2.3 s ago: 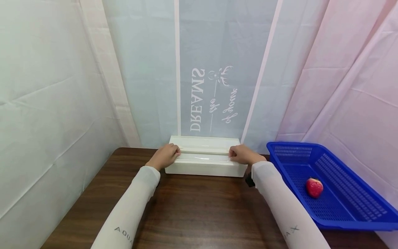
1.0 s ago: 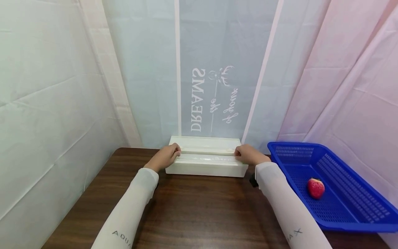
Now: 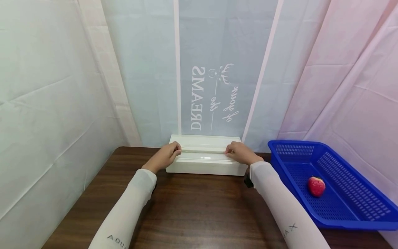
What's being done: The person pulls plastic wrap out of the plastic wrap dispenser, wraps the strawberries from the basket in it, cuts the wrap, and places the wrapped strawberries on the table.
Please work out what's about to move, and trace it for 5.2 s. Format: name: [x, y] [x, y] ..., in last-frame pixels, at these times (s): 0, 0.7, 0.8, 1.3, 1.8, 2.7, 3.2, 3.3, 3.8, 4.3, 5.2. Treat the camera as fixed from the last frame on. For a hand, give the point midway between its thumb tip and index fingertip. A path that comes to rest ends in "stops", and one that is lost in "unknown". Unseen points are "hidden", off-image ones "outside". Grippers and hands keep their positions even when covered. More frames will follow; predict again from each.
clear plastic wrap: [205, 155] [206, 155] [206, 155] [207, 154] [206, 153] [206, 150] [207, 149] [207, 149] [207, 147] [208, 145] [207, 142]
left hand: [183, 153] [182, 151] [182, 151] [183, 151] [180, 150] [178, 142] [178, 139] [178, 139] [178, 135] [177, 131] [176, 126]
right hand: [229, 156] [235, 157] [236, 157] [237, 153] [239, 150] [241, 145] [242, 142] [243, 141] [244, 138] [246, 134] [248, 129]

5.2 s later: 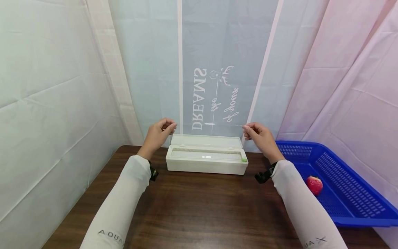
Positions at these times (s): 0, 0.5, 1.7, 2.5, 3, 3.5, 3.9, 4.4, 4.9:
clear plastic wrap: [208, 141] [208, 140] [209, 135] [209, 132] [209, 130] [209, 129] [210, 127] stops
left hand: [178, 125] [177, 121] [176, 112] [176, 105] [175, 101] [174, 97] [174, 94] [174, 91] [173, 89]
right hand: [247, 128] [249, 125] [252, 115] [254, 109] [254, 106] [256, 103] [257, 100] [257, 96] [258, 94]

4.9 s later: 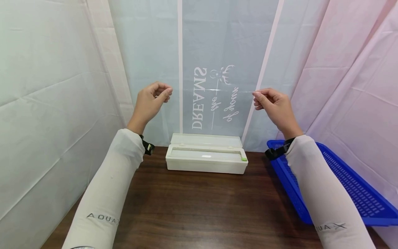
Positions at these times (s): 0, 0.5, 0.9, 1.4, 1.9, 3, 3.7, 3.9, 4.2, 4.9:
clear plastic wrap: [210, 124] [210, 125] [210, 127] [210, 130] [211, 136] [211, 154] [211, 175] [211, 181] [211, 183] [209, 194]
left hand: [174, 89] [173, 92] [171, 96] [168, 106] [165, 119] [166, 146] [172, 171] [173, 181] [174, 191] [176, 215]
right hand: [258, 94] [260, 96] [262, 102] [264, 111] [267, 125] unknown

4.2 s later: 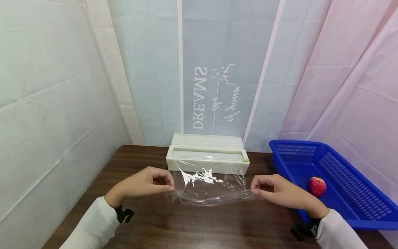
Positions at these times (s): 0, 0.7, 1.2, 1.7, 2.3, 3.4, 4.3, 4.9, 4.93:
clear plastic wrap: [210, 185] [209, 195] [209, 203] [209, 206] [208, 206] [207, 200] stops
left hand: [173, 192] [175, 217] [173, 223] [185, 193] [193, 180] [187, 181] [185, 179] [188, 179] [188, 179]
right hand: [258, 196] [252, 218] [249, 229] [237, 198] [232, 184] [235, 186] [237, 183] [245, 172] [246, 171]

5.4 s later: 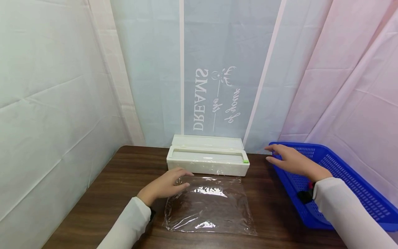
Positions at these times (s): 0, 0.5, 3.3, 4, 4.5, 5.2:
red strawberry: [312, 187] [312, 187] hidden [304, 163] [290, 158] [262, 169]
left hand: [193, 182] [197, 189] [196, 202] [189, 194] stops
right hand: [269, 155] [288, 156] unknown

